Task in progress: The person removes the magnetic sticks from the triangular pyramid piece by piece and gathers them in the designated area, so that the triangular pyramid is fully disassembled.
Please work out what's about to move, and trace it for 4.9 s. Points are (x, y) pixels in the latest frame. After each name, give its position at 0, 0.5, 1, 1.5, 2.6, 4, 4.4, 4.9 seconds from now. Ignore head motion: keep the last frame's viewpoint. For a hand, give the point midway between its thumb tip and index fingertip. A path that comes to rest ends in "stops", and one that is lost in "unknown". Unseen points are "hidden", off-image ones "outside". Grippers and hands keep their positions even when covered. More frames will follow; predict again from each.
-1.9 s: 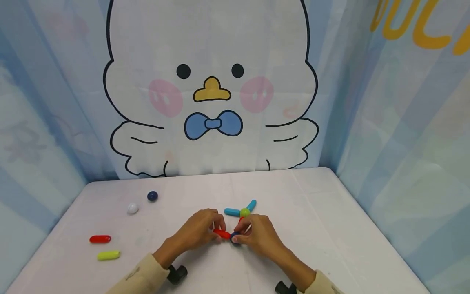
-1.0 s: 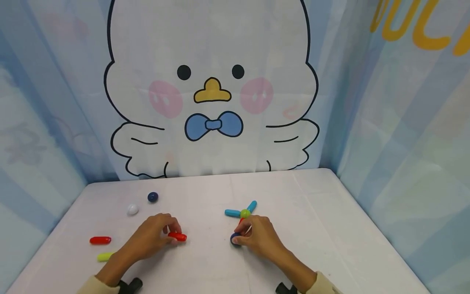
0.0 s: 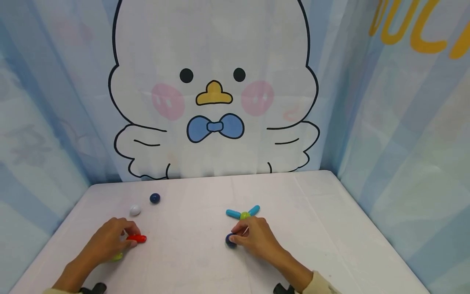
dark blue ball: (231, 240) (231, 240) (226, 240) (217, 228) (210, 219) (169, 197) stops
red magnetic stick: (241, 225) (239, 227) (236, 229) (231, 225) (231, 227) (232, 229) (232, 233) (233, 235)
lime green ball: (245, 216) (245, 218) (244, 220) (244, 223) (244, 224) stops
light blue magnetic stick: (254, 211) (253, 214) hidden hidden hidden hidden (254, 223) (254, 223)
left hand: (141, 239) (152, 233) (177, 235) (218, 228) (218, 222) (177, 199) (179, 197) (206, 201)
right hand: (232, 234) (245, 219) (245, 219) (242, 222) (242, 223) stops

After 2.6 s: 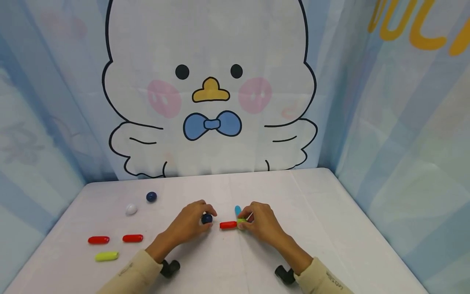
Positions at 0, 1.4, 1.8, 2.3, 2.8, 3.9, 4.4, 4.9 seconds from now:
dark blue ball: (207, 218) (165, 196) stops
light blue magnetic stick: (238, 211) (236, 212) (235, 212) (233, 214) (233, 215) (227, 213) (211, 216) (184, 229)
red magnetic stick: (228, 225) (229, 228) (230, 231) stops
left hand: (215, 221) (173, 198) (175, 196) (203, 200) (232, 212) (230, 215) (214, 218) (187, 232)

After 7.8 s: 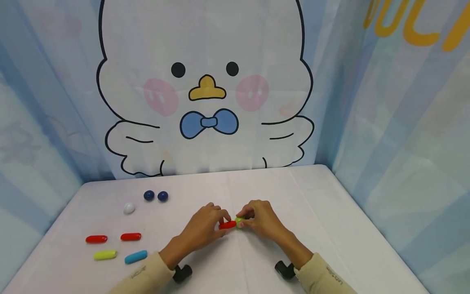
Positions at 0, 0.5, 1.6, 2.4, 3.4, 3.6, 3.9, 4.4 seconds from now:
red magnetic stick: (228, 225) (225, 224) (157, 232) (146, 239) stops
left hand: (230, 225) (227, 223) (163, 234) (155, 238) (224, 226) (237, 223) (245, 224) (243, 221)
right hand: (240, 220) (239, 221) (238, 221) (238, 220) (249, 223) (253, 226) stops

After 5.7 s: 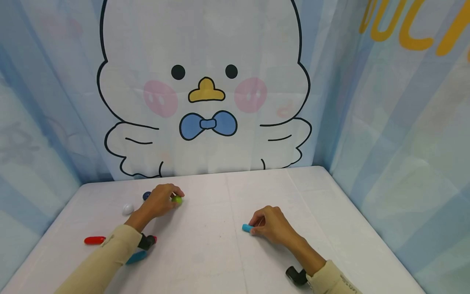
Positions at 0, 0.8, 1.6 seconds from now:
left hand: (184, 200) (207, 205) (252, 231)
right hand: (251, 228) (249, 218) (261, 212)

